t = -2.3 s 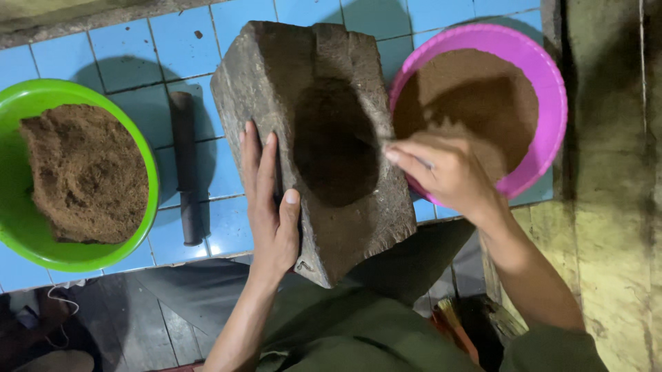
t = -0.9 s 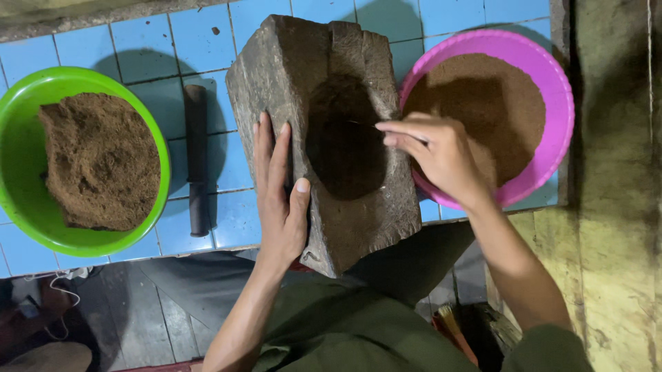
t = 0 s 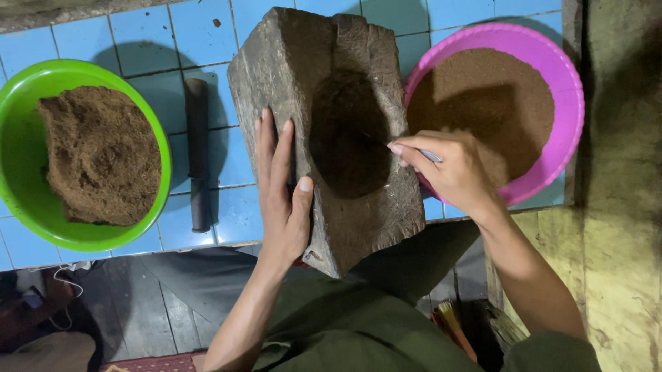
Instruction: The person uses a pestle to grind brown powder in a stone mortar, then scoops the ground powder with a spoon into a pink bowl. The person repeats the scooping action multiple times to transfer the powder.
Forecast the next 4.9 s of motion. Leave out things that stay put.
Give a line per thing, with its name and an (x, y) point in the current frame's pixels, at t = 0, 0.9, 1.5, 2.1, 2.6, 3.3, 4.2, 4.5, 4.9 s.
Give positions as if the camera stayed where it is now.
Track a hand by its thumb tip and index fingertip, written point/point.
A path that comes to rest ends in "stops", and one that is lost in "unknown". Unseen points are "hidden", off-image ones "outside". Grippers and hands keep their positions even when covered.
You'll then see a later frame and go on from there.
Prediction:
metal spoon: (388, 146) (384, 148) (492, 144) (453, 140) (381, 130) (381, 121) (403, 167) (547, 109) (467, 122)
right hand: (396, 149)/(388, 149) (390, 147)/(385, 144) (535, 138)/(517, 143) (486, 153)/(481, 141) (395, 141)/(385, 129) (390, 132)/(383, 120) (435, 162)/(419, 154) (587, 132)/(587, 119) (505, 152)/(498, 160)

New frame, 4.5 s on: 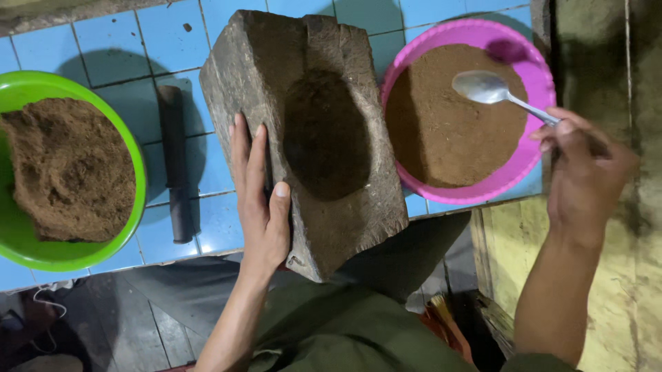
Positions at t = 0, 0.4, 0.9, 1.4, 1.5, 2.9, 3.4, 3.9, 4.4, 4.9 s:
metal spoon: (517, 102) (440, 119) (363, 160) (357, 163) (359, 166) (491, 128) (497, 127) (389, 144) (387, 144) (363, 127)
right hand: (556, 123)/(555, 111) (478, 147)/(472, 156) (377, 161)/(363, 157) (366, 162)/(356, 159) (373, 161)/(361, 159) (543, 140)/(525, 134) (511, 152)/(511, 141) (406, 157)/(395, 149) (406, 151)/(393, 148) (373, 131)/(366, 131)

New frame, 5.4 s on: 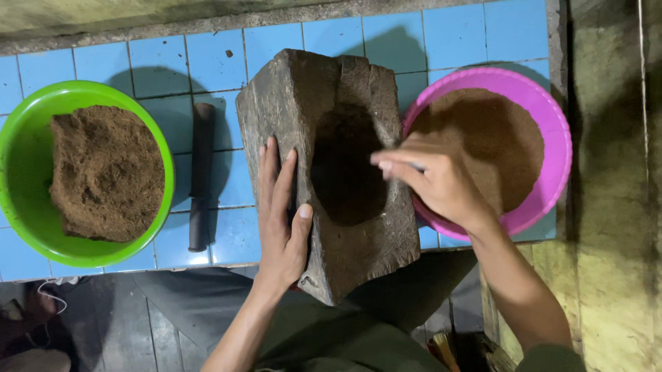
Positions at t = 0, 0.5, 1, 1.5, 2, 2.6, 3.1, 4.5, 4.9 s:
metal spoon: (374, 157) (400, 150) (380, 177) (378, 175) (383, 186) (564, 159) (412, 152) (395, 197) (395, 196)
right hand: (383, 168)/(375, 165) (406, 154)/(404, 155) (382, 170)/(384, 179) (387, 170)/(385, 183) (409, 174)/(396, 187) (583, 182)/(578, 175) (426, 171)/(421, 161) (410, 192)/(410, 214) (420, 173)/(406, 193)

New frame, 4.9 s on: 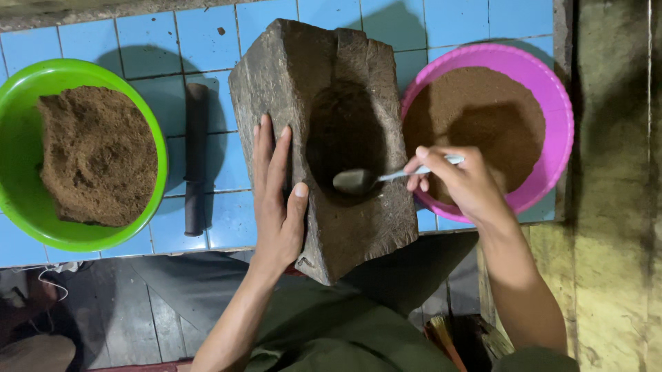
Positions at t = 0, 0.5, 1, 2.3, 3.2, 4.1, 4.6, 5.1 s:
metal spoon: (393, 176) (391, 165) (393, 160) (523, 136) (389, 178) (409, 165) (390, 167) (413, 181)
right hand: (418, 152)/(404, 173) (410, 155)/(397, 161) (417, 147)/(401, 153) (540, 158)/(534, 151) (409, 164)/(394, 174) (440, 154)/(421, 161) (411, 162)/(399, 170) (473, 180)/(458, 176)

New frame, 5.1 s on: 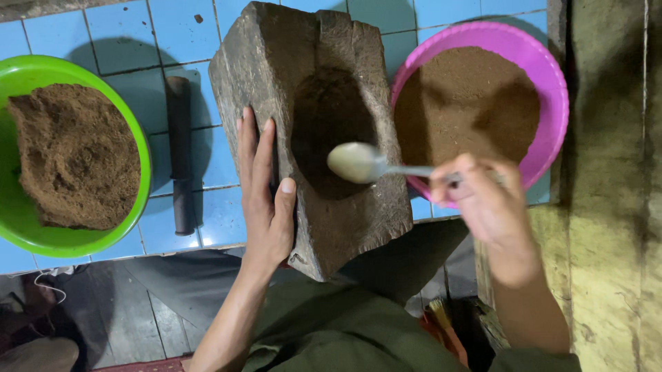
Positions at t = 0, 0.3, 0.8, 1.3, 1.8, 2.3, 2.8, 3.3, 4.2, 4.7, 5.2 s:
metal spoon: (405, 169) (532, 130) (509, 129) (376, 154) (398, 118) (388, 126) (369, 119) (361, 129) (345, 134) (371, 101) (365, 104)
right hand: (467, 166)/(451, 163) (581, 166)/(558, 144) (532, 150)/(523, 141) (383, 160)/(378, 158) (431, 139)/(419, 125) (397, 137)/(389, 132) (387, 128)/(375, 116) (379, 133)/(366, 123) (344, 137)/(337, 132) (379, 119)/(373, 108) (371, 120)/(366, 115)

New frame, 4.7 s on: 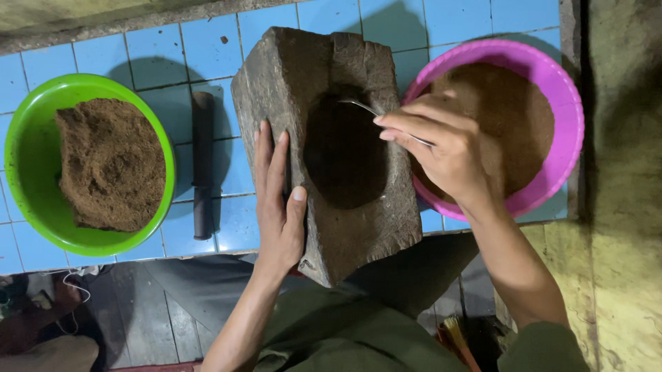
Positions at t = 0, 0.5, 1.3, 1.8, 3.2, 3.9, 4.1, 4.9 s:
metal spoon: (379, 116) (374, 119) (364, 156) (375, 173) (386, 139) (361, 142) (349, 139) (366, 118)
right hand: (386, 133)/(381, 122) (379, 133)/(375, 129) (365, 152)/(361, 155) (373, 170)/(372, 175) (400, 143)/(389, 135) (353, 143)/(377, 162) (362, 148)/(353, 137) (369, 126)/(364, 121)

